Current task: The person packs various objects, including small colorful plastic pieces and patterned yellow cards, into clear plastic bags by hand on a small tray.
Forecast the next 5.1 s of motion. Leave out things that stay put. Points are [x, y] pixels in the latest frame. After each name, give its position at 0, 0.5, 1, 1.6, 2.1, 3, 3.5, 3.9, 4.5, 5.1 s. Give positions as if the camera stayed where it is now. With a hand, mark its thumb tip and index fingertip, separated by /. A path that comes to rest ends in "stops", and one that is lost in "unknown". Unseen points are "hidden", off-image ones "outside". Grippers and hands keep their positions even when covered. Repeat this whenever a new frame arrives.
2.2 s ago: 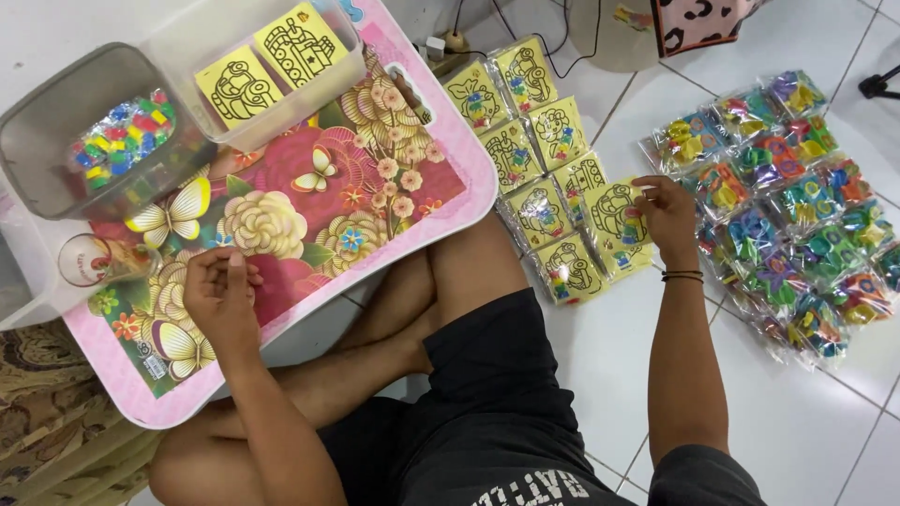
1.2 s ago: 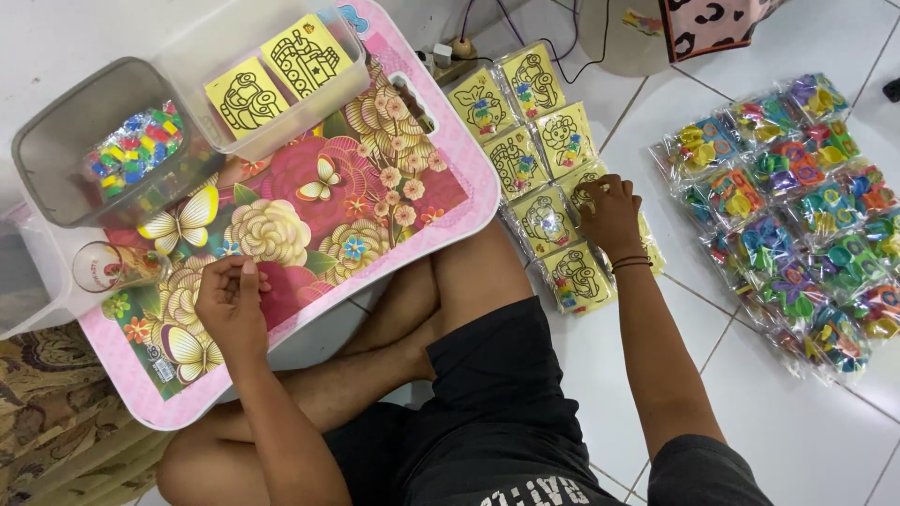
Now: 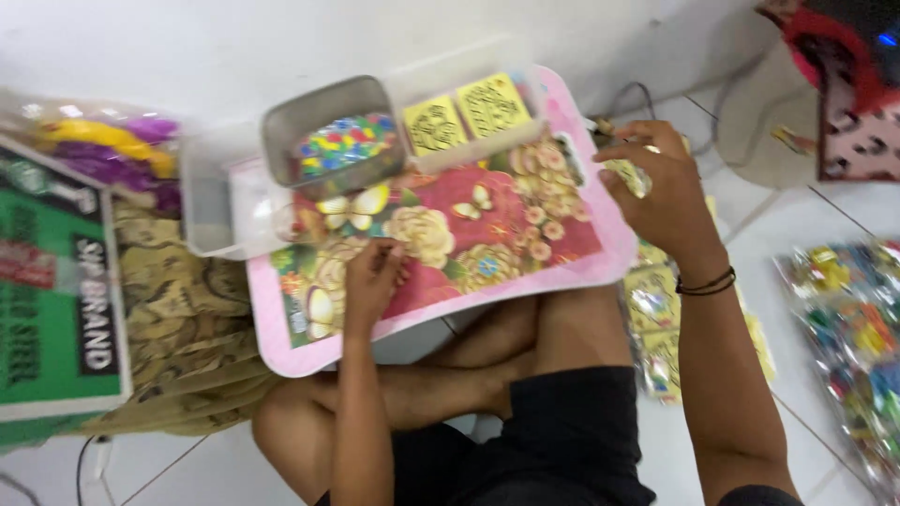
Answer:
clear plastic bag: hidden [253, 198] [253, 198] [248, 186] [221, 180] [402, 259] [400, 264] [400, 244] [412, 240] [414, 228]
left hand: [395, 249]/[402, 250] [396, 244]/[397, 243] [382, 240]/[386, 239] [377, 248]/[372, 268] [389, 244]/[392, 233] [373, 235]/[394, 243] [383, 231]/[391, 235] [388, 233]/[387, 234] [391, 237]/[392, 230] [400, 239]/[397, 243]
right hand: [601, 175]/[595, 156] [333, 156]/[317, 146] [267, 205]/[258, 188] [279, 182]/[275, 187] [243, 157]/[247, 163] [445, 245]/[444, 254] [442, 293]/[442, 266] [415, 208]/[414, 157] [427, 196]/[431, 197] [435, 193]/[428, 199]

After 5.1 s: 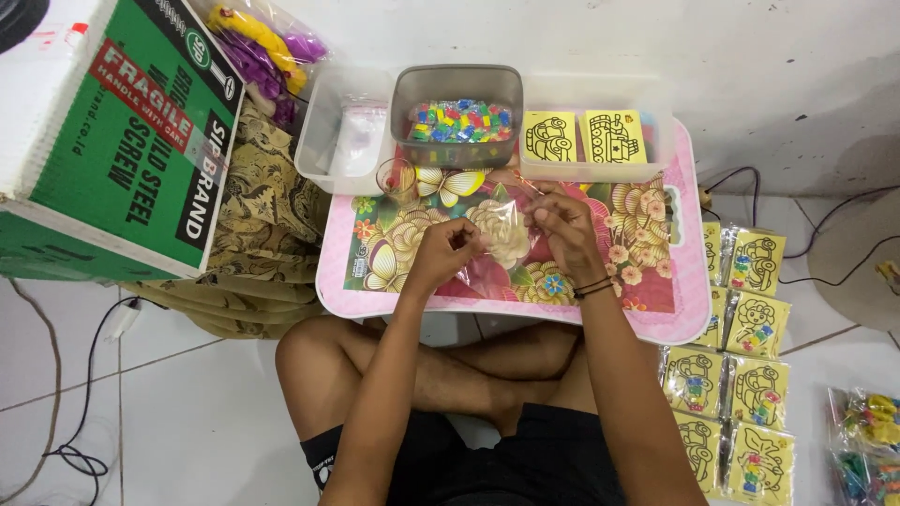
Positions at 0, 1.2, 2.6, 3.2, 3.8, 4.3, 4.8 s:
right hand: [538, 212]/[527, 215] [535, 210]/[530, 230] [529, 213]/[518, 230] [545, 204]/[526, 227] [556, 188]/[535, 210] [608, 141]/[625, 130] [600, 155]/[620, 139]

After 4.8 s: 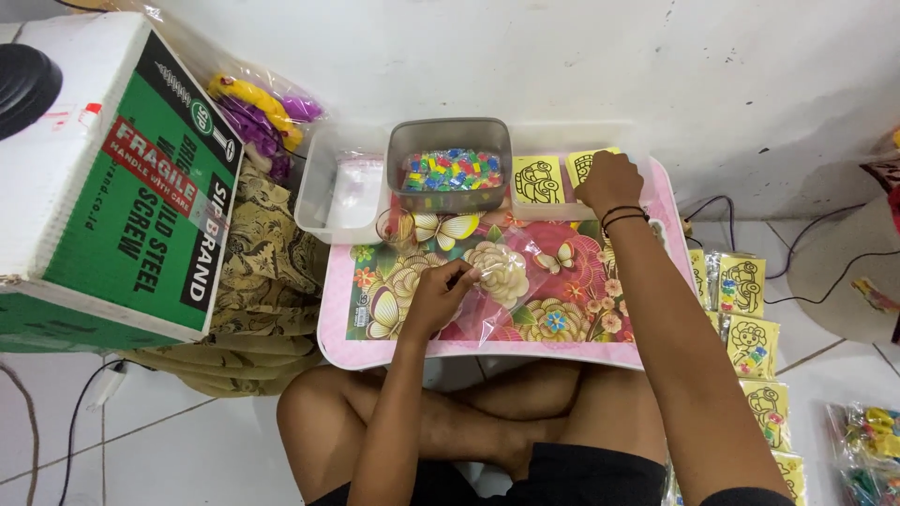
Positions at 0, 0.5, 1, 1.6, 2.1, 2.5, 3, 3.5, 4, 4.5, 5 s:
yellow card with tank drawing: [591, 169] [597, 147] [614, 236] [574, 229] [563, 235] [539, 250] [536, 260] [522, 264] [519, 275] [511, 279] [501, 284]
left hand: [477, 275]/[475, 286] [475, 275]/[475, 286] [476, 279]/[475, 289] [473, 275]/[473, 283] [470, 275]/[470, 283] [478, 279]/[476, 282] [480, 299]/[478, 298] [481, 292]/[489, 267] [479, 296]/[488, 273] [477, 288]/[479, 251] [481, 287]/[474, 240]
right hand: [584, 190]/[600, 175] [581, 177]/[608, 118] [602, 224]/[628, 193] [597, 239]/[622, 227] [591, 244]/[614, 230] [565, 254]/[578, 227] [559, 261]/[570, 234] [566, 254]/[559, 242] [542, 268]/[543, 250] [542, 269]/[538, 251] [525, 279]/[526, 255]

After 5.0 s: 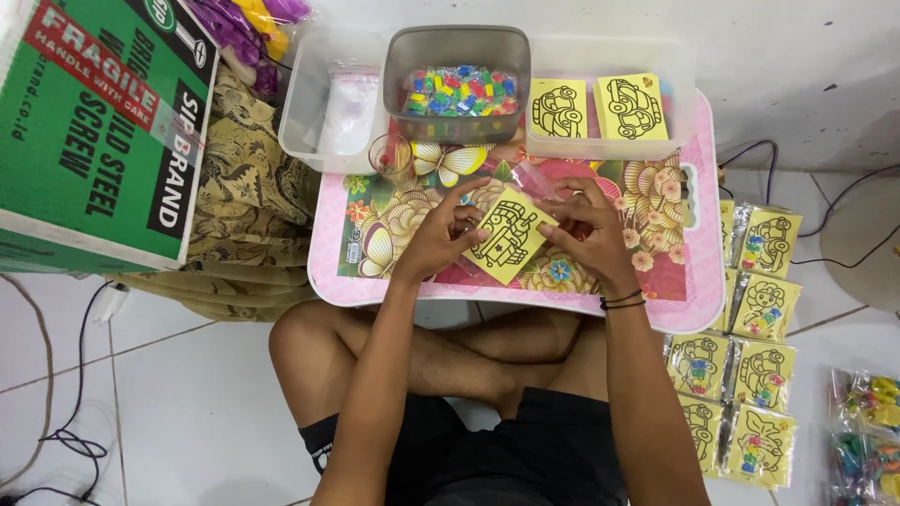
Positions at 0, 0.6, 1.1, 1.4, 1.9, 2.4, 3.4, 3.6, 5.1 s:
clear plastic bag: [517, 225] [514, 233] [517, 233] [515, 235] [531, 208] [529, 214] [489, 214] [504, 184] [502, 195]
yellow card with tank drawing: [509, 235] [503, 244] [506, 246] [504, 245] [517, 210] [510, 219] [476, 227] [488, 198] [489, 201]
left hand: [488, 235]/[484, 182] [493, 231]/[494, 184] [494, 235]/[495, 188] [491, 229]/[490, 186] [481, 224]/[482, 233] [485, 225]/[481, 244] [466, 216]/[462, 240] stops
right hand: [537, 229]/[540, 203] [535, 234]/[537, 219] [543, 234]/[539, 215] [543, 239]/[542, 223] [561, 212]/[566, 196] [573, 211]/[560, 213] [446, 191]/[431, 167] [417, 196]/[402, 169] [593, 135]/[591, 139]

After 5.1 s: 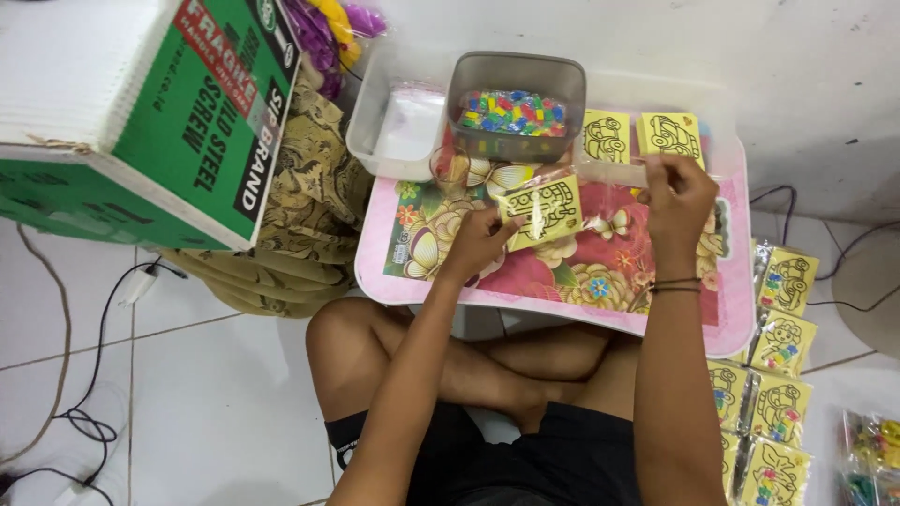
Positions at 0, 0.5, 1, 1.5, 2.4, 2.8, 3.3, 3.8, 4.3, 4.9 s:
clear plastic bag: [555, 208] [558, 211] [559, 228] [561, 222] [561, 226] [562, 226] [563, 226] [560, 219] stops
thin wooden stick: [619, 164] [623, 210] [603, 219] hidden hidden hidden hidden hidden hidden hidden
left hand: [518, 223]/[507, 242] [518, 218]/[505, 241] [512, 228]/[504, 246] [511, 225]/[504, 243] [527, 244]/[519, 241] [527, 242]/[520, 240] stops
right hand: [649, 159]/[647, 163] [653, 208]/[645, 209] [610, 223]/[610, 214] [595, 229]/[597, 220] [565, 240]/[571, 231] [573, 236]/[578, 230] [592, 232]/[569, 240] [614, 233]/[578, 227] [619, 212]/[606, 224] [641, 125]/[616, 148]

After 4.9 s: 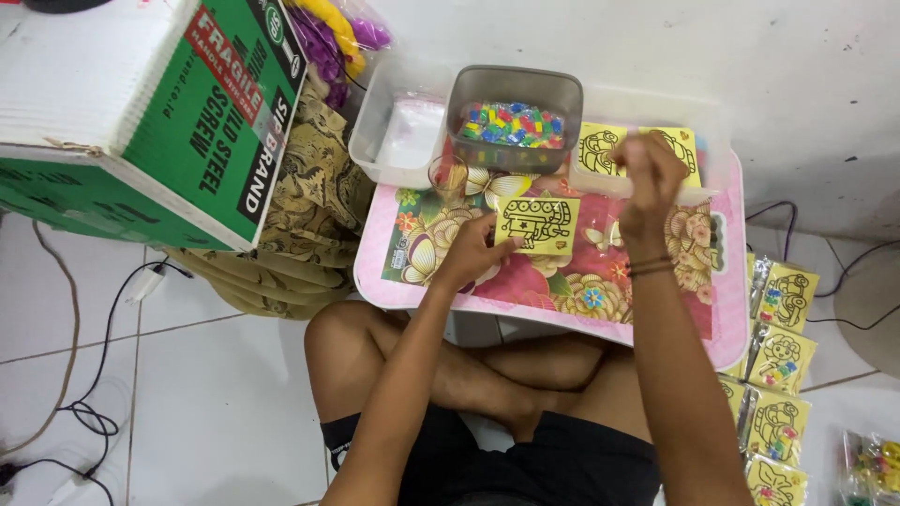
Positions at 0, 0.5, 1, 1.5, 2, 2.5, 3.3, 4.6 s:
clear plastic bag: [553, 228] [548, 231] [549, 227] [554, 226] [553, 226] [554, 232] [553, 234] [553, 248]
yellow card with tank drawing: [537, 225] [540, 230] [538, 225] [538, 225] [534, 225] [534, 230] [533, 232] [538, 246]
small packet of colorful pieces: hidden hidden [518, 141] [533, 134] [640, 211] [603, 231] [596, 228] [533, 239]
left hand: [520, 243]/[513, 240] [521, 247]/[518, 246] [518, 245]/[515, 242] [520, 242]/[514, 239] [518, 242]/[512, 238] [516, 248]/[512, 237] [518, 248]/[513, 238] [519, 267]/[513, 255]
right hand: [631, 136]/[608, 158] [478, 118]/[485, 122] [510, 166]/[514, 148] [538, 135]/[535, 122] [658, 208]/[672, 199] [620, 228]/[637, 206] [619, 232]/[629, 220] [544, 233]/[553, 222]

